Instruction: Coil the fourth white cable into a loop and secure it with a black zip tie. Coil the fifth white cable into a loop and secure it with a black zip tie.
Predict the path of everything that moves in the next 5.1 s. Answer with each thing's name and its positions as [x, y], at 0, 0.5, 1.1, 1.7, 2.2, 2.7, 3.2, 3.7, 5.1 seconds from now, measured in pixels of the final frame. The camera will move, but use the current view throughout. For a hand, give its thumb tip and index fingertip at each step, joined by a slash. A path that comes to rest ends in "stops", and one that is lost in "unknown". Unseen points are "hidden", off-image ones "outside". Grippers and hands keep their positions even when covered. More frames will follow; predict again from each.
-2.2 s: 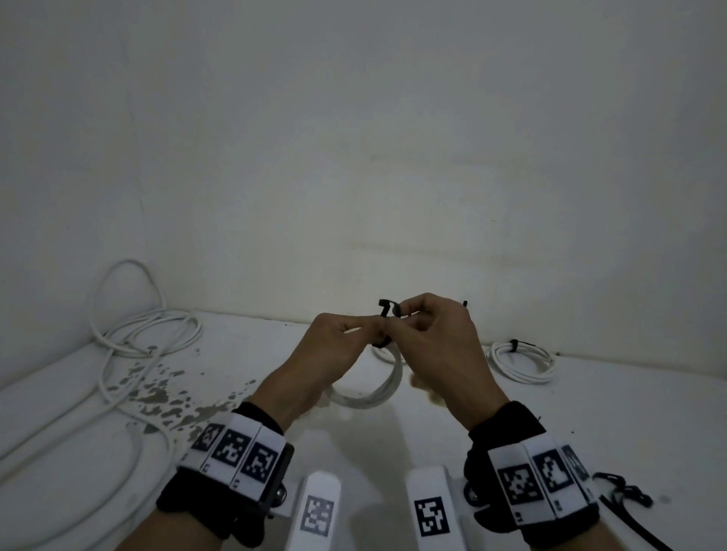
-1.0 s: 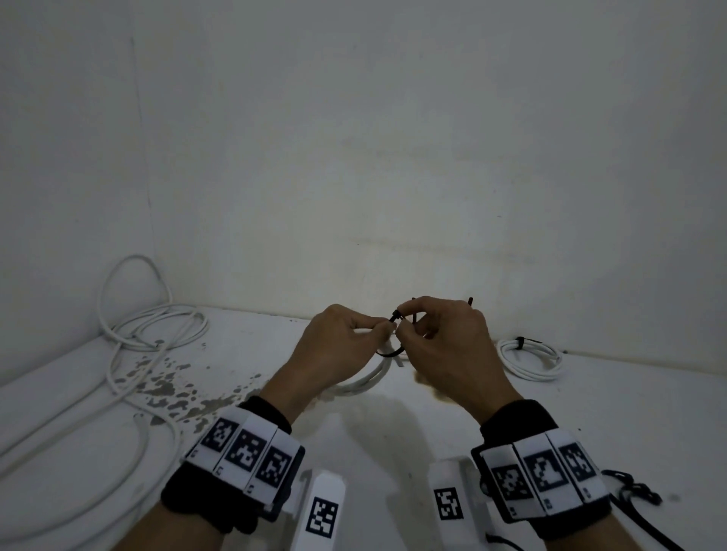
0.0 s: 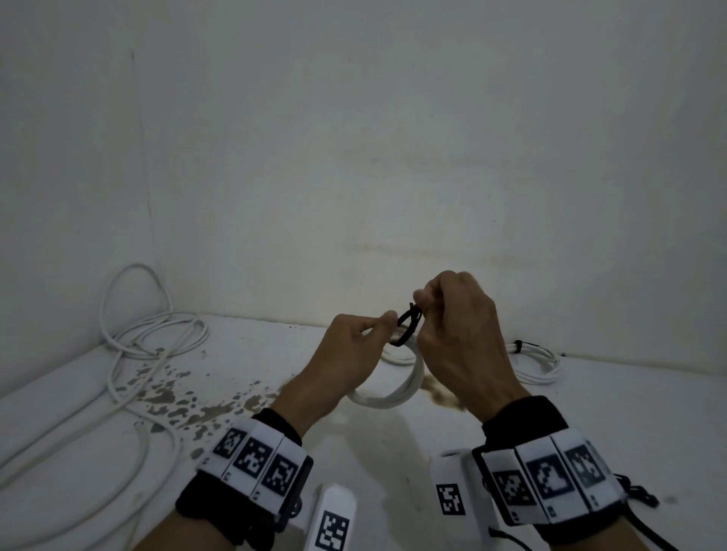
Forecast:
small coiled white cable: [387, 373] [363, 368] [362, 360] [370, 349] [375, 326] [366, 328] [359, 347] [377, 364] [395, 338]
black zip tie: [407, 325] [366, 328] [375, 331] [383, 317] [397, 338] [383, 314] [386, 323] [373, 315] [408, 310]
left hand: [393, 306]/[408, 331] [360, 298]/[371, 328] [363, 292]/[368, 324] [363, 291]/[380, 311] [366, 300]/[378, 306] [357, 290]/[381, 305] [345, 285]/[366, 317] [344, 318]/[365, 338] [365, 335]/[360, 341]
right hand: [428, 296]/[429, 307] [386, 301]/[381, 326] [423, 262]/[413, 300] [380, 319]/[374, 347] [385, 324]/[378, 344] [389, 319]/[394, 329] [425, 280]/[390, 329] [409, 368]/[412, 377] [415, 353]/[422, 360]

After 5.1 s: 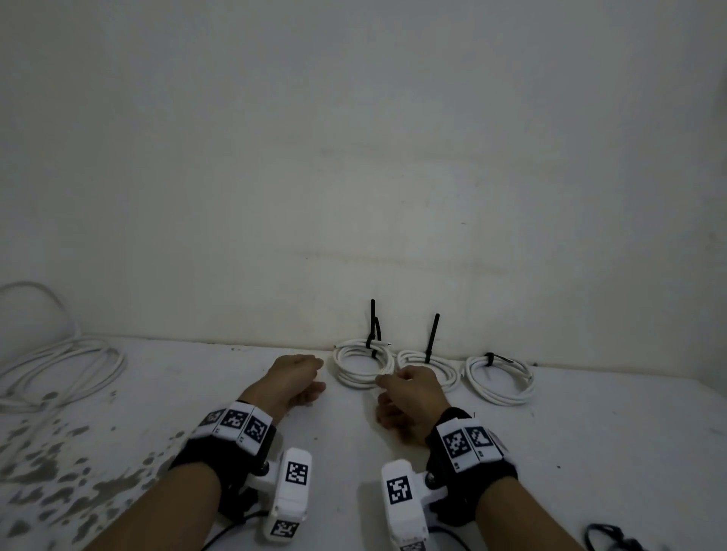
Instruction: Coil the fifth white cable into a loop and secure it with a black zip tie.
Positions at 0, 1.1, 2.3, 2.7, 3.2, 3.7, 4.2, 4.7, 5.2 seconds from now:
long white cable: [55, 370] [55, 370] [88, 258] [158, 289] [204, 380] [231, 341] [235, 409] [205, 435] [227, 401]
left hand: [320, 360]/[315, 364] outside [22, 231]/[99, 287] outside/[35, 249] outside/[12, 359] [47, 354]/[50, 389] [92, 375]/[107, 417] [23, 376]/[61, 425] [55, 357]/[90, 357]
right hand: [378, 380]/[386, 388] outside [109, 162]/[100, 204] [134, 402]/[210, 347] [263, 333]/[262, 326] [265, 285]/[265, 260] [276, 381]/[236, 399] [193, 527]/[192, 515] [252, 385]/[264, 383]

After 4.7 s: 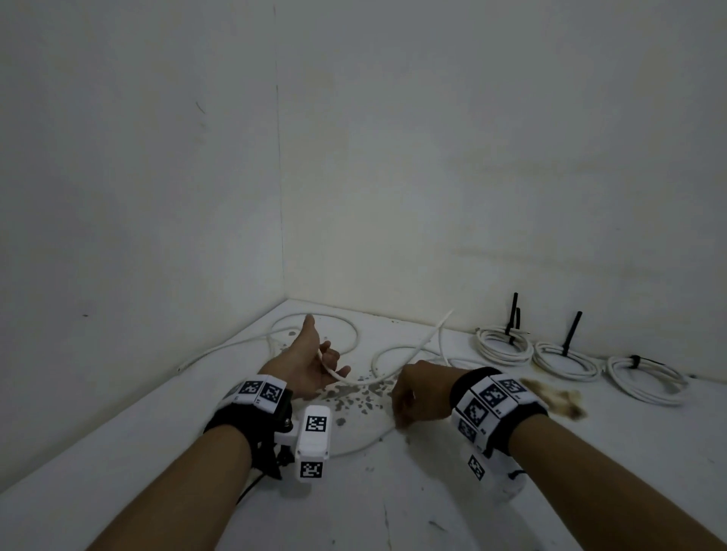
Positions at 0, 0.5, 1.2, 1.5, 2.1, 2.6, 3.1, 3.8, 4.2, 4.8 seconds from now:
long white cable: [375, 379] [390, 358] [435, 242] [452, 234] [428, 296] [447, 184] [453, 266] [444, 251] [452, 244] [464, 270]
left hand: [310, 313]/[328, 344] [329, 304]/[345, 307] [342, 298]/[348, 303] [335, 294]/[343, 295] [415, 227]/[421, 222] [415, 307]/[406, 328] [472, 328]/[474, 333] [399, 202]/[413, 199] [408, 277]/[412, 275] [491, 264]/[500, 269]
right hand: [401, 419]/[396, 415] [429, 342]/[437, 342] [556, 197]/[533, 192] [630, 166]/[612, 149] [440, 283]/[426, 271] [524, 173]/[503, 192] [502, 180]/[479, 181] [485, 325]/[506, 358] [502, 182]/[501, 182] [470, 183]/[460, 192]

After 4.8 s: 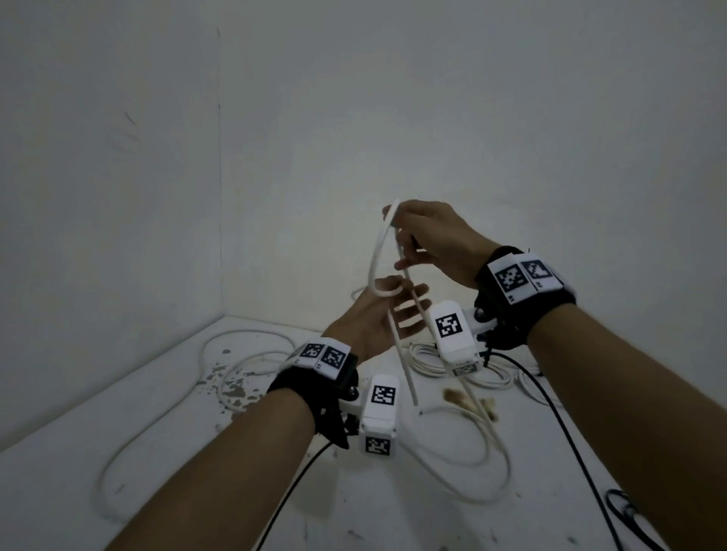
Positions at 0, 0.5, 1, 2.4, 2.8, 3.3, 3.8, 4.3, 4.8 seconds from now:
long white cable: [386, 290] [382, 287] [365, 346] [374, 309] [329, 297] [355, 300] [416, 331] [415, 351] [397, 336]
left hand: [411, 284]/[417, 289] [359, 267]/[367, 272] [352, 307]/[345, 334] [332, 279]/[354, 275] [297, 259]/[305, 246] [312, 290]/[313, 282] [425, 334]/[422, 326] [409, 322]/[409, 329] [369, 293]/[383, 309]
right hand: [388, 212]/[382, 219] [420, 329]/[435, 316] [395, 377]/[401, 329] [447, 349]/[441, 323] [392, 399]/[396, 355] [390, 315]/[374, 335] [430, 299]/[423, 334] [416, 326]/[411, 326] [396, 329]/[390, 329]

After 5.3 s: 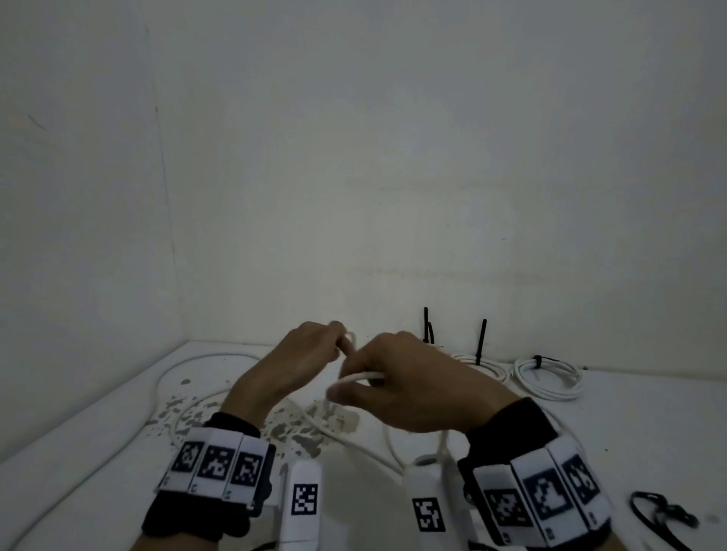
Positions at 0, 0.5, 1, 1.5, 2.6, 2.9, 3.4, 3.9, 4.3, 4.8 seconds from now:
long white cable: [354, 376] [371, 359] [370, 373] [377, 364] [379, 363] [372, 356] [381, 343] [377, 345] [377, 336] [357, 334]
left hand: [342, 335]/[343, 364] [372, 308]/[380, 355] [361, 309]/[343, 347] [360, 310]/[351, 336] [365, 305]/[364, 335] [355, 301]/[344, 329] [347, 294]/[343, 331] [342, 296]/[342, 332] [339, 287]/[346, 328] [319, 284]/[322, 326]
right hand: [331, 385]/[337, 402] [355, 326]/[390, 330] [381, 309]/[389, 354] [397, 308]/[406, 350] [395, 309]/[396, 349] [395, 344]/[395, 337] [412, 310]/[390, 350] [380, 337]/[385, 338] [399, 342]/[398, 339] [376, 339]/[389, 337]

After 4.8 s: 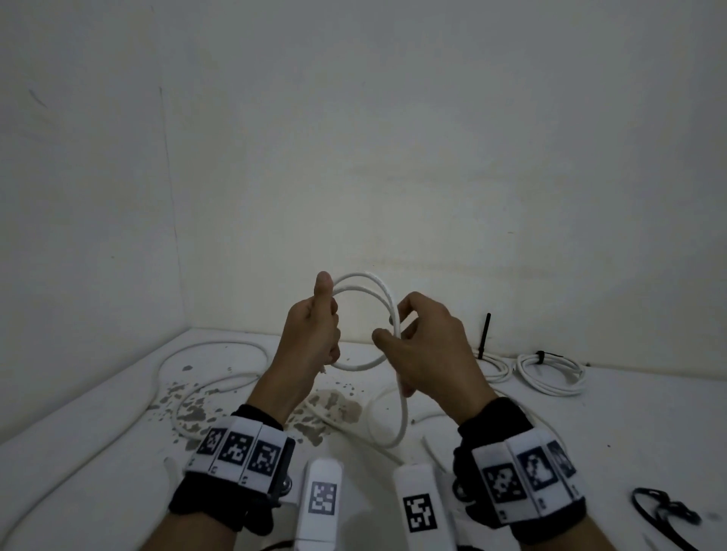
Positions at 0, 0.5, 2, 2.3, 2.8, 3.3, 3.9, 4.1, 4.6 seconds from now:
long white cable: [363, 324] [375, 322] [380, 358] [384, 359] [389, 360] [379, 347] [365, 349] [345, 339] [283, 334]
left hand: [326, 272]/[327, 315] [341, 290]/[356, 302] [372, 293]/[355, 338] [381, 294]/[356, 337] [371, 298]/[353, 330] [353, 283]/[351, 324] [344, 293]/[320, 333] [323, 292]/[308, 332] [234, 292]/[242, 325]
right hand: [382, 328]/[395, 327] [398, 311]/[403, 330] [389, 306]/[392, 317] [395, 297]/[397, 314] [404, 303]/[420, 333] [374, 328]/[373, 335] [426, 331]/[427, 326] [431, 299]/[446, 337] [451, 319]/[488, 337]

